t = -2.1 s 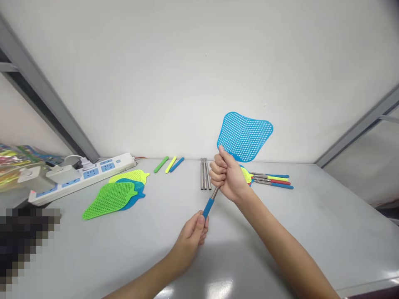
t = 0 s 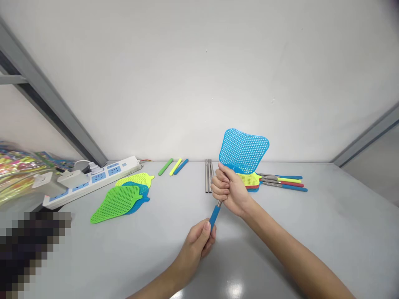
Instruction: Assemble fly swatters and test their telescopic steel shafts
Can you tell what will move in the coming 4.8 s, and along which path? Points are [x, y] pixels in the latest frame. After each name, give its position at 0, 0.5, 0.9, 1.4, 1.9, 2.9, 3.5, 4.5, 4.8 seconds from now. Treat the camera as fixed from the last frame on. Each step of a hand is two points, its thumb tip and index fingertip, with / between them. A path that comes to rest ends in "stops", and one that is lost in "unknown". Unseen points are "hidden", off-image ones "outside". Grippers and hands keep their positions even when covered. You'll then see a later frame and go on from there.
blue fly swatter with telescopic steel shaft: [229, 177] [226, 176] [221, 187] [217, 193] [219, 196] [216, 197] [231, 195] [226, 197] [226, 197]
left hand: [210, 222]/[213, 240] [213, 224]/[217, 233] [219, 237]/[212, 255] [224, 241]/[209, 270] [224, 246]/[208, 268] [218, 251]/[210, 265] [208, 228]/[209, 234] [208, 223]/[205, 244] [208, 223]/[208, 243]
right hand: [222, 164]/[228, 181] [223, 160]/[215, 168] [221, 164]/[222, 191] [216, 173]/[219, 200] [220, 175]/[221, 204] [214, 177]/[218, 207] [233, 176]/[228, 198] [230, 177]/[225, 198] [228, 178]/[225, 198]

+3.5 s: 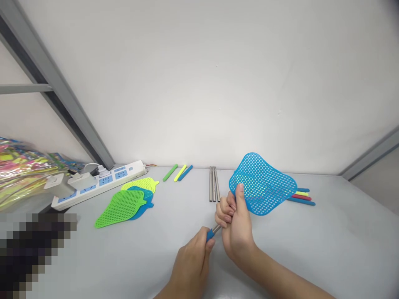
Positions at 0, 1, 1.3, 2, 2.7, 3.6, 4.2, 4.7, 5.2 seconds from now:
blue fly swatter with telescopic steel shaft: [237, 206] [232, 207] [233, 207] [215, 191] [231, 196] [234, 203] [210, 190] [210, 189] [206, 195]
left hand: [213, 239]/[213, 245] [213, 234]/[209, 257] [214, 234]/[213, 256] [207, 222]/[208, 235] [210, 231]/[207, 252] [210, 236]/[207, 247] [210, 228]/[216, 234] [211, 227]/[215, 232] [209, 228]/[213, 227]
right hand: [241, 186]/[235, 209] [237, 187]/[231, 208] [235, 189]/[231, 208] [217, 190]/[211, 196] [231, 175]/[235, 200] [235, 186]/[231, 208] [210, 193]/[202, 198] [217, 185]/[206, 188] [209, 191]/[201, 196]

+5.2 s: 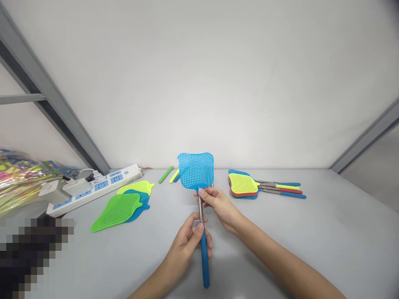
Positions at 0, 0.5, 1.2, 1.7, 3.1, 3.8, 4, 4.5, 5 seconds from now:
blue fly swatter with telescopic steel shaft: [199, 194] [192, 199] [192, 202] [183, 201] [180, 204] [186, 216] [187, 216] stops
left hand: [203, 225]/[207, 224] [201, 220]/[203, 222] [203, 223]/[206, 228] [199, 220]/[197, 209] [177, 203]/[179, 215] [191, 212]/[190, 230] [191, 212]/[190, 230] [194, 212]/[191, 225] [194, 211]/[187, 227]
right hand: [201, 189]/[194, 195] [196, 201]/[189, 209] [197, 203]/[190, 208] [196, 203]/[190, 208] [211, 205]/[209, 212] [195, 212]/[195, 233] [195, 212]/[198, 231] [195, 214]/[202, 228] [196, 214]/[203, 225]

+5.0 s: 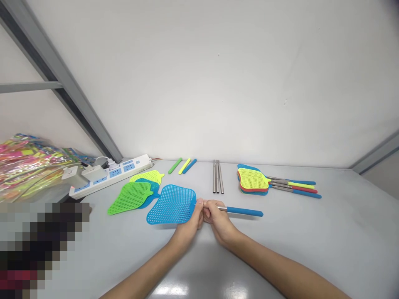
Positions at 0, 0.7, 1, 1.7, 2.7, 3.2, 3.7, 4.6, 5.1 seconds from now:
blue fly swatter with telescopic steel shaft: [198, 205] [197, 204] [197, 204] [196, 203] [196, 204] [198, 204] [200, 202] [197, 205] [184, 194]
left hand: [203, 201]/[196, 216] [202, 199]/[194, 216] [201, 198]/[194, 215] [198, 198]/[194, 215] [201, 202]/[203, 217] [203, 204]/[203, 214] [201, 200]/[199, 214] [198, 197]/[191, 211] [184, 188]/[177, 204]
right hand: [205, 204]/[212, 216] [204, 204]/[210, 215] [205, 205]/[210, 216] [205, 202]/[210, 215] [207, 200]/[207, 219] [209, 199]/[209, 217] [208, 199]/[209, 215] [203, 201]/[211, 213] [213, 196]/[218, 211]

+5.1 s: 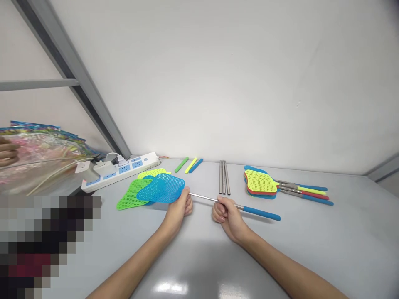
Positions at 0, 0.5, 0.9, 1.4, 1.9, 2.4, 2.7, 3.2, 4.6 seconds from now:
blue fly swatter with telescopic steel shaft: [191, 194] [188, 197] [188, 197] [179, 212] [180, 211] [179, 211] [180, 211] [182, 205] [184, 204]
left hand: [191, 188]/[184, 203] [190, 189]/[193, 203] [198, 193]/[204, 204] [210, 203]/[208, 227] [212, 205]/[211, 227] [211, 204]/[211, 225] [211, 203]/[210, 224] [209, 199]/[211, 218] [210, 198]/[204, 215]
right hand: [220, 197]/[225, 212] [220, 199]/[220, 214] [218, 201]/[213, 221] [212, 208]/[210, 230] [213, 210]/[211, 228] [213, 209]/[209, 225] [214, 208]/[210, 225] [216, 205]/[215, 222] [224, 208]/[233, 224]

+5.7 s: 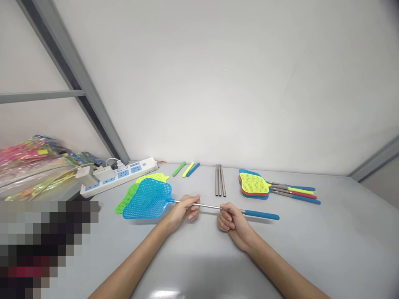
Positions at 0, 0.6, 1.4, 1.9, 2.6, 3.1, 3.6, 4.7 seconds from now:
blue fly swatter with telescopic steel shaft: [177, 202] [177, 200] [167, 211] [169, 208] [168, 206] [167, 204] [167, 204] [163, 213]
left hand: [201, 196]/[193, 210] [204, 198]/[194, 214] [212, 208]/[209, 227] [214, 209]/[209, 222] [212, 208]/[205, 220] [211, 206]/[201, 218] [209, 206]/[199, 217] [216, 210]/[215, 225]
right hand: [223, 205]/[231, 220] [222, 207]/[230, 222] [215, 212]/[222, 230] [216, 212]/[222, 227] [217, 211]/[224, 224] [217, 211]/[225, 223] [219, 211]/[227, 222] [222, 205]/[217, 226]

